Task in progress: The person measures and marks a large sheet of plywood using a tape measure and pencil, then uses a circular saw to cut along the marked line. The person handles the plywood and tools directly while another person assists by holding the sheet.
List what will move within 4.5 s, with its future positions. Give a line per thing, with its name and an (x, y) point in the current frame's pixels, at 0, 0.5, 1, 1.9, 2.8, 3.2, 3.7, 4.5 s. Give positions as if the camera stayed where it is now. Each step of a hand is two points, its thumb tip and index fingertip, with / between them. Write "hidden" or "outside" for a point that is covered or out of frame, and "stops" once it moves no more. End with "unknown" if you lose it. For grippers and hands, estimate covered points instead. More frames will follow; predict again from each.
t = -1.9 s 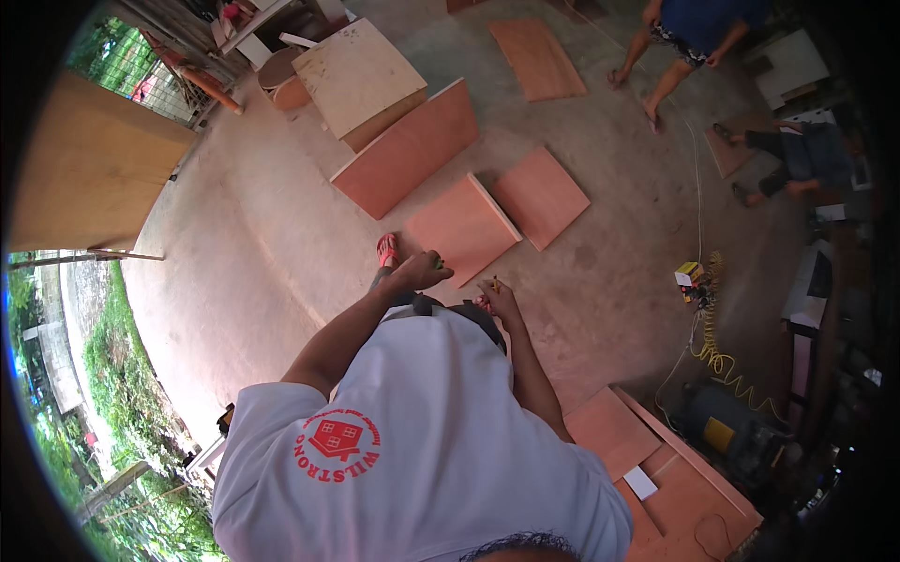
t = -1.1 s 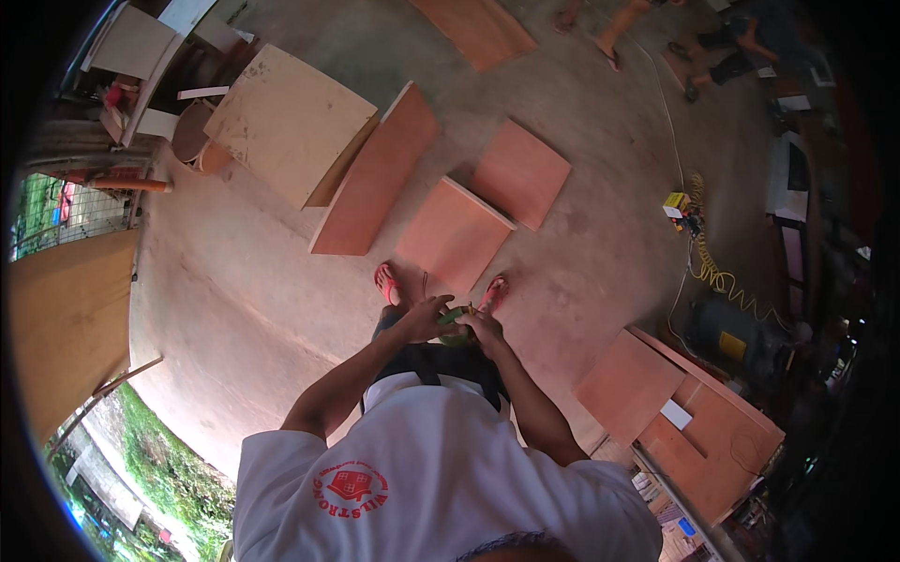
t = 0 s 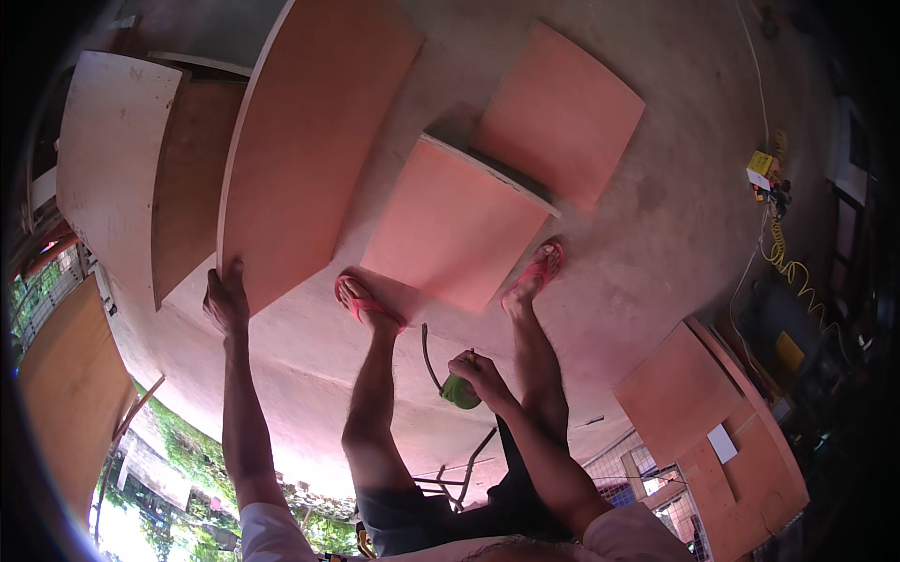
green tape measure: (460, 391) (469, 394) (478, 379) (536, 367) (518, 337) (525, 333) (542, 375) (522, 367)
yellow pencil: (471, 353) (481, 357) (496, 345) (555, 337) (533, 319) (540, 318) (556, 353) (512, 336)
long plywood panel: (309, 148) (390, 99) (421, 81) (433, 122) (442, 116) stops
square plywood panel: (453, 226) (453, 226) (453, 226) (453, 226) (503, 257) (502, 259) (497, 291) (399, 298)
left hand: (241, 261)/(224, 279) (292, 112)/(273, 132) (324, 62)/(302, 68) (331, 106)/(313, 118) (444, 281)/(420, 257) (443, 300)/(422, 274) (439, 316)/(422, 300) (315, 319)/(317, 303)
right hand: (450, 364)/(452, 370) (461, 369)/(461, 373) (472, 352)/(475, 354) (535, 341)/(534, 345) (522, 320)/(522, 328) (528, 318)/(527, 323) (547, 354)/(541, 363) (508, 348)/(507, 360)

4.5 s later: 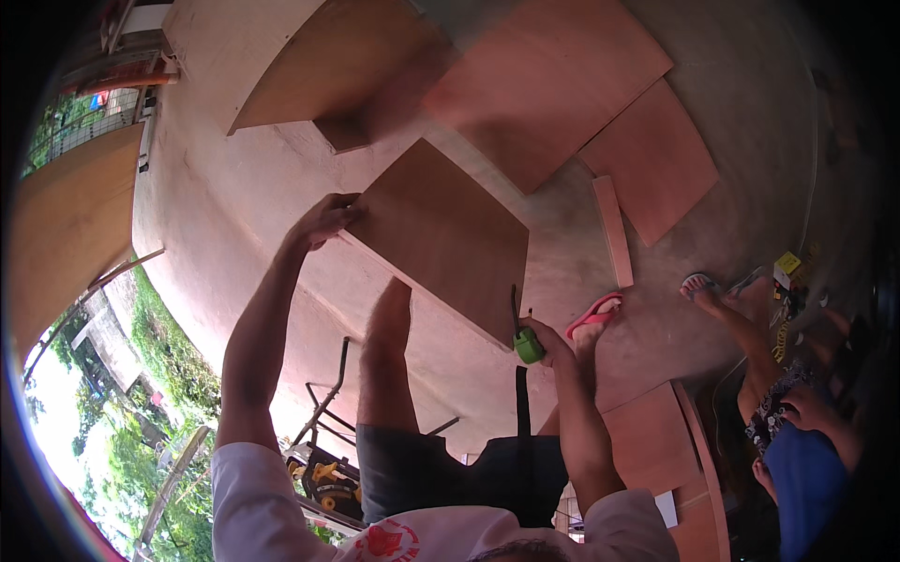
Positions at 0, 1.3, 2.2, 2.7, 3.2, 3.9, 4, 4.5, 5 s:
green tape measure: (527, 346) (551, 282) (546, 280) (545, 283) (543, 290) (605, 373) (605, 378) (583, 339) (659, 195)
yellow pencil: (529, 313) (550, 245) (550, 244) (552, 247) (553, 254) (629, 352) (628, 357) (605, 310) (684, 151)
square plywood panel: (443, 236) (458, 168) (459, 168) (460, 169) (463, 167) stops
left hand: (370, 212)/(373, 204) (373, 100)/(374, 107) (381, 119)/(374, 138) (417, 138)/(419, 141) (416, 135)/(417, 138) (418, 148)/(412, 144) (418, 147)/(411, 142) (424, 147)/(419, 145) (433, 152)/(428, 150)
right hand: (521, 323)/(516, 333) (542, 245)/(536, 261) (539, 247)/(534, 258) (536, 251)/(529, 262) (539, 257)/(526, 266) (619, 347)/(608, 350) (618, 353)/(607, 355) (592, 314)/(584, 312) (672, 163)/(669, 149)

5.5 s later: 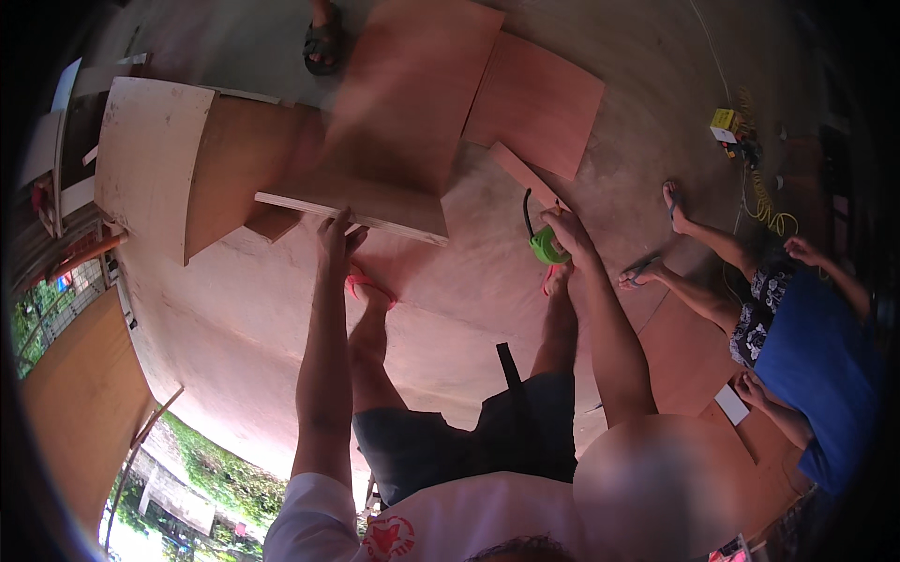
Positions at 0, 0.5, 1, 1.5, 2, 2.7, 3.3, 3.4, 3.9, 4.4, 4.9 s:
green tape measure: (548, 246) (551, 238) (543, 225) (532, 210) (520, 192) (431, 223) (435, 220) (435, 220) (433, 218) (436, 215) (462, 218)
yellow pencil: (557, 208) (553, 208) (549, 203) hidden hidden (440, 198) (444, 197) (442, 198) (439, 195) (441, 193) (468, 186)
narrow plywood strip: (526, 174) (526, 174) (523, 173) (508, 165) (514, 171) (524, 183) stops
left hand: (345, 207)/(349, 208) (337, 210)/(343, 213) (334, 219)/(344, 212) (360, 215)/(365, 208) (358, 204)/(364, 196) (361, 204)/(369, 198) (363, 200)/(373, 194) (363, 200)/(373, 195) (361, 202)/(370, 197) (363, 201)/(365, 199) (428, 266)/(402, 263)
right hand: (542, 212)/(544, 222) (544, 217)/(562, 211) (544, 209)/(558, 196) (562, 223)/(572, 216) (514, 173)/(514, 174) (429, 206)/(428, 206) (431, 204)/(431, 204) (430, 205)/(429, 205) (427, 204)/(425, 204) (432, 199)/(430, 203) (457, 191)/(463, 201)

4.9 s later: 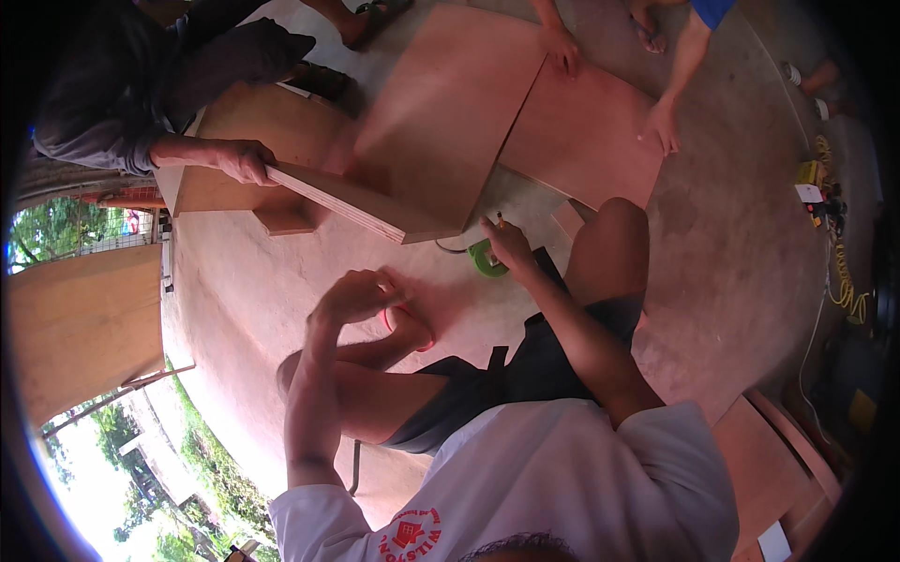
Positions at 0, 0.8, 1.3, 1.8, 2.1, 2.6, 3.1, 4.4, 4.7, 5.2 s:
green tape measure: (487, 259) (458, 300) (454, 298) (453, 308) (451, 309) (451, 294) (435, 301) stops
yellow pencil: (499, 219) (462, 269) (469, 270) (474, 267) (471, 269) (476, 250) (603, 138) (571, 152) stops
left hand: (407, 292)/(387, 287) (479, 317)/(451, 295) (473, 317)/(464, 288) (475, 313)/(464, 276) (472, 305)/(459, 266) (466, 303)/(451, 263) (453, 306)/(445, 286) (451, 294)/(440, 284) stops
right hand: (482, 221)/(492, 239) (455, 274)/(459, 288) (454, 280)/(472, 296) (458, 283)/(469, 284) (454, 287)/(472, 296) (460, 273)/(474, 276) (585, 142)/(590, 144) (554, 146)/(556, 158) stops

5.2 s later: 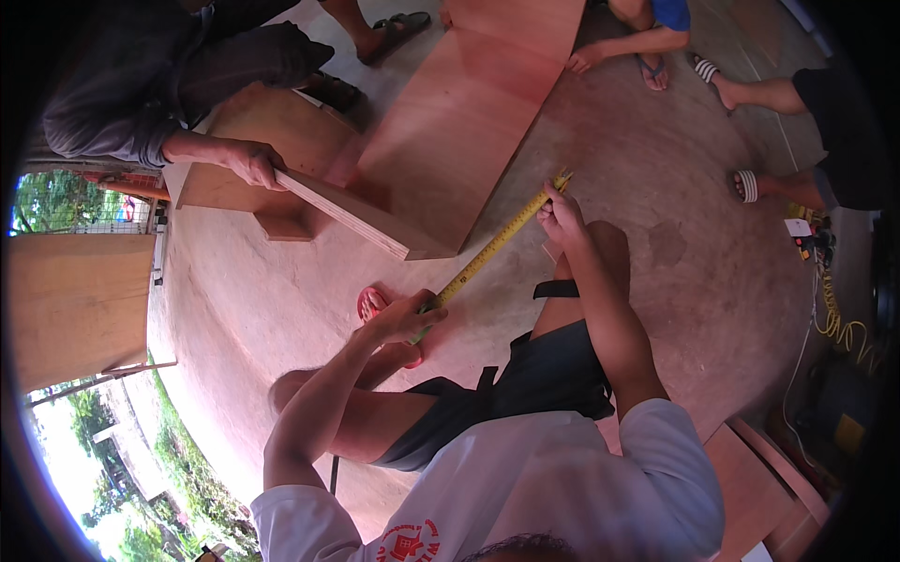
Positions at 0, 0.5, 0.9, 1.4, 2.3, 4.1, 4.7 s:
green tape measure: (423, 316) (423, 318) (424, 318) (419, 333) (429, 321) (436, 310) (439, 298)
yellow pencil: (562, 183) (561, 183) (559, 182) (564, 171) (540, 147) (457, 221) (459, 215)
left hand: (446, 315)/(434, 304) (445, 314)/(433, 304) (446, 313)/(432, 302) (437, 335)/(426, 323) (440, 320)/(431, 309) (449, 307)/(438, 298) (452, 294)/(442, 288)
right hand: (548, 179)/(548, 188) (546, 179)/(545, 189) (543, 180)/(541, 189) (547, 166)/(549, 171) (525, 160)/(528, 163) (453, 229)/(456, 224) (454, 227)/(458, 221)

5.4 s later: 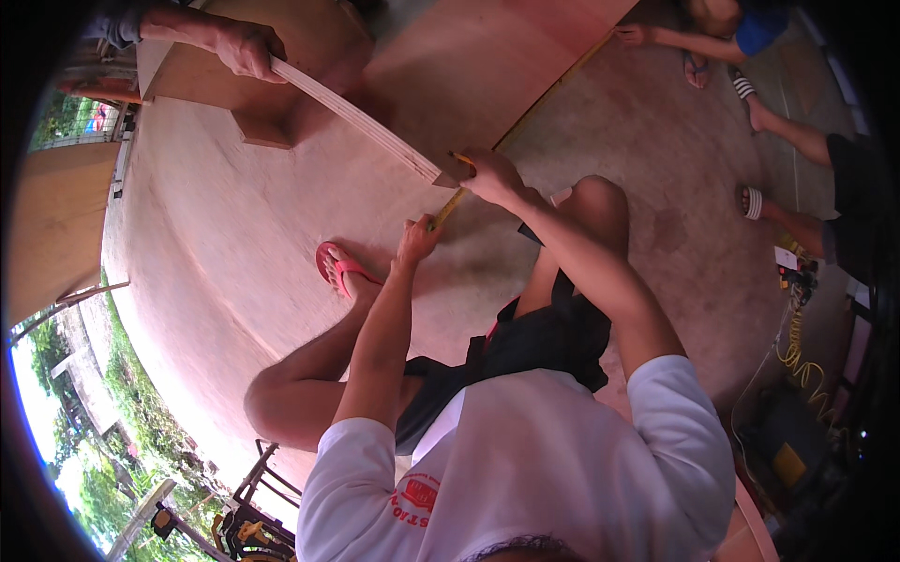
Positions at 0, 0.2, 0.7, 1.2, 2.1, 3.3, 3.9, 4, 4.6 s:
green tape measure: (427, 229) (425, 225) (421, 234) (416, 236) (412, 241) (411, 243) (412, 243) (413, 244) (442, 280)
yellow pencil: (463, 159) (455, 160) (440, 160) (442, 156) (453, 162) (454, 165) (546, 155) (564, 177) (530, 271)
left hand: (442, 227)/(432, 216) (440, 226)/(429, 217) (435, 220)/(425, 213) (422, 216)/(415, 213) (421, 220)/(415, 219) (421, 220)/(416, 218) (421, 221)/(417, 218) (422, 222)/(418, 221) (456, 260)/(452, 262)
right hand: (463, 180)/(466, 163) (456, 185)/(457, 162) (444, 189)/(444, 167) (442, 185)/(444, 160) (460, 154)/(463, 168) (456, 157)/(450, 153) (545, 181)/(549, 163) (553, 193)/(563, 182) (511, 280)/(526, 286)

